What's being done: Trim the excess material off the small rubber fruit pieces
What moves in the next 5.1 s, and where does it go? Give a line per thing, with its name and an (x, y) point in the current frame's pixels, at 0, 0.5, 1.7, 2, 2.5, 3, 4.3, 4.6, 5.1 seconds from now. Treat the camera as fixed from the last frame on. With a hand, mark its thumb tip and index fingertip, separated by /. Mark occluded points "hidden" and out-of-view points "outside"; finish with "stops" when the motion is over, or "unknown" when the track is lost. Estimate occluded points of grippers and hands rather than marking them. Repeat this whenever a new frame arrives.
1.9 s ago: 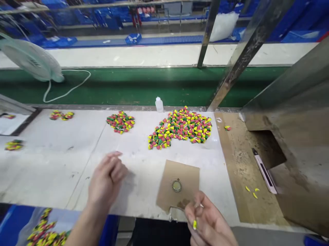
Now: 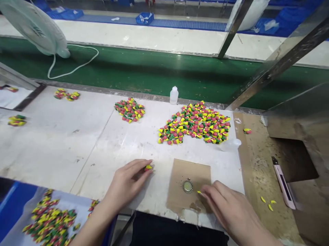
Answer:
red, green and yellow rubber toy: (148, 167) (141, 176) (170, 239) (172, 238) (173, 237) (176, 234) (167, 231) (172, 234) (175, 237)
small yellow rubber banana piece: (199, 193) (187, 189) (182, 225) (180, 240) (179, 238) (184, 233) (178, 230) (180, 231) (181, 238)
left hand: (150, 169)/(154, 164) (146, 177)/(148, 170) outside/(167, 222) outside/(166, 225) outside/(169, 226) (175, 245)/(173, 222) outside/(160, 219) outside/(166, 223) outside/(172, 219)
right hand: (209, 193)/(203, 193) (203, 191)/(191, 193) unknown

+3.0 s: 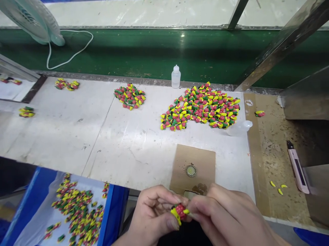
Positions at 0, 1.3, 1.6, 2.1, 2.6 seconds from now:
red, green and yellow rubber toy: (178, 213) (168, 209) (173, 212) (176, 215) (181, 218)
small yellow rubber banana piece: (186, 212) (179, 209) (181, 210) (182, 216) hidden
left hand: (176, 223)/(174, 202) (172, 237)/(161, 198) (179, 243)/(167, 202) (183, 245)/(174, 199) outside/(173, 207)
right hand: (198, 208)/(189, 211) (189, 202)/(186, 211) (192, 201)/(188, 213) (194, 208)/(188, 213) (194, 210)/(196, 228)

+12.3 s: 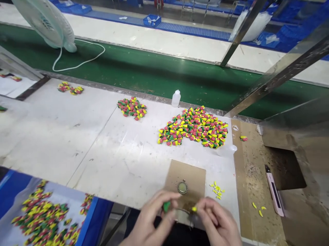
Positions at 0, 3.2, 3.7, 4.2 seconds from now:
red, green and yellow rubber toy: (167, 206) (168, 233) (168, 236) (177, 242)
left hand: (174, 211)/(180, 197) outside/(170, 221) outside/(175, 222) unknown

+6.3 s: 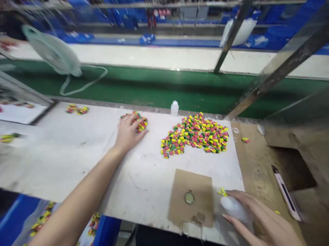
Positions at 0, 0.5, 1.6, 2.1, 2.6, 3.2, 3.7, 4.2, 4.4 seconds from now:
translucent plastic glue bottle: (234, 208) (206, 210) (199, 205) (231, 166) (226, 158) stops
red, green and yellow rubber toy: hidden hidden hidden hidden (111, 187) hidden hidden (177, 243) (164, 216)
small yellow rubber banana piece: hidden hidden hidden hidden hidden (234, 237) (214, 222) (199, 210) (195, 207)
left hand: (146, 129)/(143, 122) (147, 129)/(141, 124) (144, 133)/(141, 132) (146, 130)/(140, 129) (112, 169)/(112, 183) outside outside outside/(195, 236) (169, 215)/(173, 205)
right hand: (235, 217)/(230, 198) (211, 214)/(203, 200) (208, 207)/(198, 196) (223, 166)/(226, 160) (244, 206)/(237, 204) (237, 223)/(227, 233) outside unknown

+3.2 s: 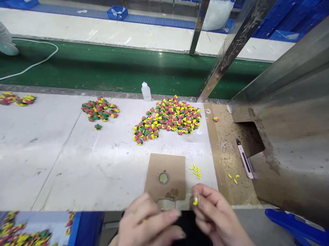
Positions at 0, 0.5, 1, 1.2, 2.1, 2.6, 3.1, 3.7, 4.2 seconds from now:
red, green and yellow rubber toy: hidden hidden (138, 218) (132, 197) (118, 208) (137, 224) (138, 231) (143, 234) (145, 234)
small yellow rubber banana piece: (195, 201) (180, 193) (168, 186) (165, 184) (165, 196) (161, 223) (147, 231) (154, 230) (153, 238)
left hand: (172, 228)/(174, 216) (167, 233)/(173, 228) (153, 220)/(157, 208) (138, 196)/(143, 186) (115, 206)/(120, 199) (135, 235)/(135, 210) outside/(136, 220) outside/(143, 224) outside/(145, 222)
right hand: (197, 189)/(192, 199) (163, 230)/(165, 233) unknown

